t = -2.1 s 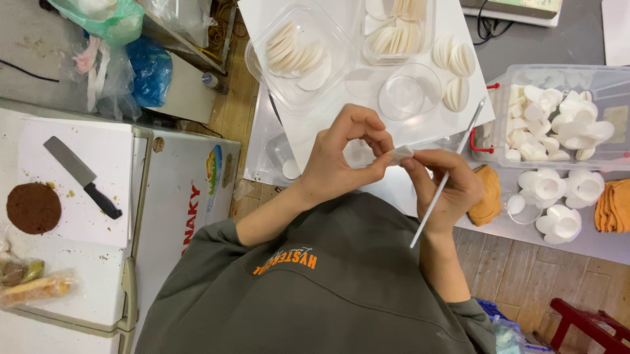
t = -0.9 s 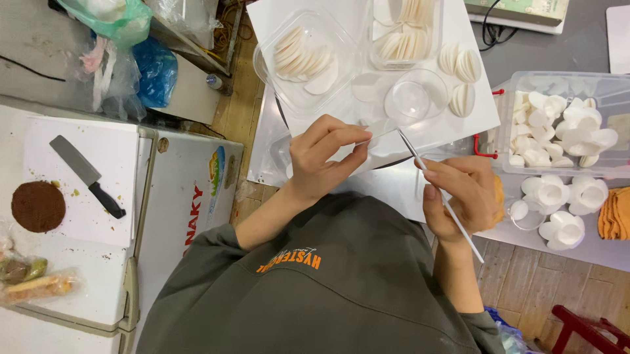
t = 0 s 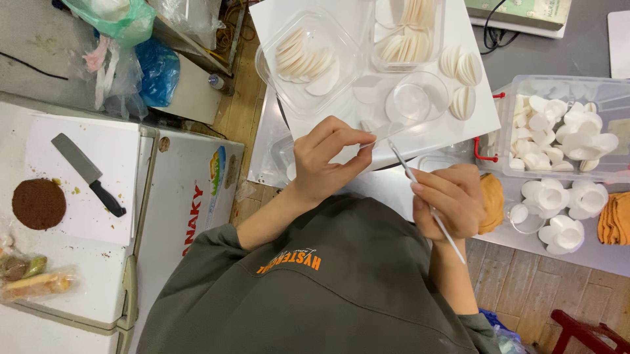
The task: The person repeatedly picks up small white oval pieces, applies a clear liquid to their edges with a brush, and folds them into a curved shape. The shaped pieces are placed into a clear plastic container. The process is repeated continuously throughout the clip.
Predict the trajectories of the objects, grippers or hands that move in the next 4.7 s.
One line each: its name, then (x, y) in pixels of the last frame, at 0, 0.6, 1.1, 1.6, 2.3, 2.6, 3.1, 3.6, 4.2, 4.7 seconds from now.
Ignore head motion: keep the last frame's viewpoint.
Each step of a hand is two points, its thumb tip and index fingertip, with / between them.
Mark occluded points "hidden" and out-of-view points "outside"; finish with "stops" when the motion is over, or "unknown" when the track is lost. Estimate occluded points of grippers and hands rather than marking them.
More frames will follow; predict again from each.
thin white-handled brush: (427, 202) (451, 180) (468, 183) (470, 182) (466, 181) (463, 181) (445, 182) (437, 185) stops
white oval petal piece: (382, 140) (403, 171) (429, 169) (431, 168) (424, 169) (422, 168) (399, 171) (392, 166) (395, 162) (402, 159)
white oval petal piece: hidden hidden hidden hidden (366, 103) (365, 110) (382, 141) (389, 150) (397, 154) (403, 155)
left hand: (367, 141)/(368, 135) (388, 172)/(389, 160) (365, 93)/(364, 76) (363, 114)/(360, 103) (360, 105)/(359, 104) (355, 100)/(362, 102) (379, 137)/(378, 127) (382, 149)/(387, 132) (386, 157)/(389, 143) (392, 163)/(394, 145)
right hand: (413, 185)/(416, 182) (432, 179)/(429, 162) (441, 171)/(443, 166) (441, 170)/(446, 166) (434, 169)/(439, 164) (432, 167)/(437, 162) (408, 171)/(417, 164) (401, 167)/(408, 166) (401, 161)/(406, 162) (405, 164)/(410, 166)

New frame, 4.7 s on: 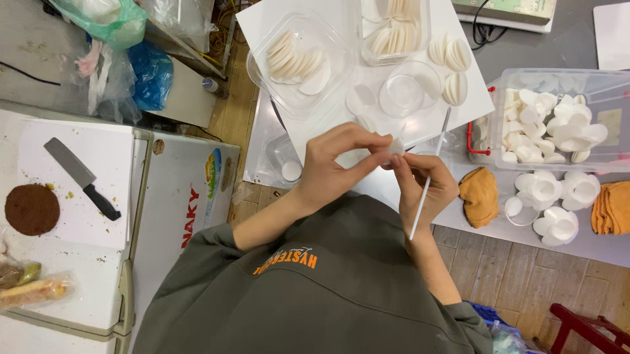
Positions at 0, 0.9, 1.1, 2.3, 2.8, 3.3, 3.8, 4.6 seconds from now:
thin white-handled brush: (430, 174) (424, 171) (413, 172) (434, 174) (431, 172) (436, 171) (438, 176) (428, 173)
white oval petal piece: (394, 150) (384, 158) (372, 164) (393, 162) (397, 169) (350, 149) (335, 140) (335, 140)
white oval petal piece: (395, 147) (386, 156) (373, 163) (394, 160) (397, 168) (350, 148) (335, 140) (335, 140)
white oval petal piece: hidden hidden hidden hidden hidden hidden (300, 66) (333, 137)
left hand: (383, 154)/(384, 136) (383, 154)/(372, 126) (382, 150)/(372, 127) (397, 178)/(403, 141) (396, 182)/(407, 150) (353, 163)/(359, 129) (309, 93)/(302, 79) (331, 132)/(326, 128)
right hand: (397, 156)/(402, 158) (385, 160)/(392, 159) (376, 167)/(382, 164) (397, 172)/(405, 164) (393, 176)/(407, 169) (404, 172)/(408, 168) (413, 169)/(411, 169) (395, 175)/(398, 159)

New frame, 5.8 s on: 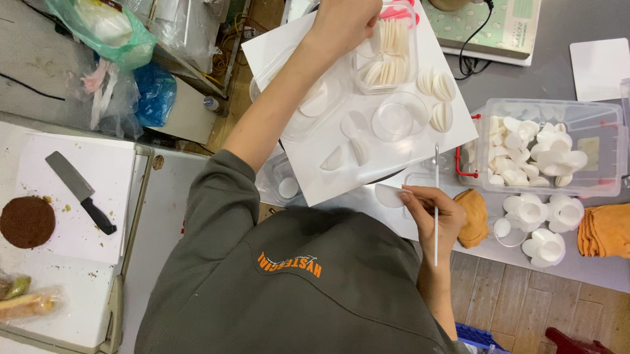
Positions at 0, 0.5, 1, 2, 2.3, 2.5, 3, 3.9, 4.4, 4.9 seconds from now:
thin white-handled brush: (436, 205) (434, 204) (436, 204) (448, 199) (456, 200) (442, 200) stops
white oval petal piece: (391, 195) (387, 196) (390, 194) (407, 186) (413, 178) (402, 182) (399, 181) (394, 188) (400, 184) (397, 182)
white oval petal piece: hidden (378, 36) (383, 73) (396, 182) (391, 173) (397, 175) (398, 176) (394, 186) (399, 183) (397, 180)
right hand: (403, 194)/(408, 188) (401, 195)/(405, 188) (404, 194)/(408, 187) (411, 181)/(422, 185) (424, 180)/(429, 175) (416, 186)/(417, 178) (405, 193)/(410, 177) (405, 185)/(407, 178) (409, 186)/(412, 178) (410, 189)/(409, 180)

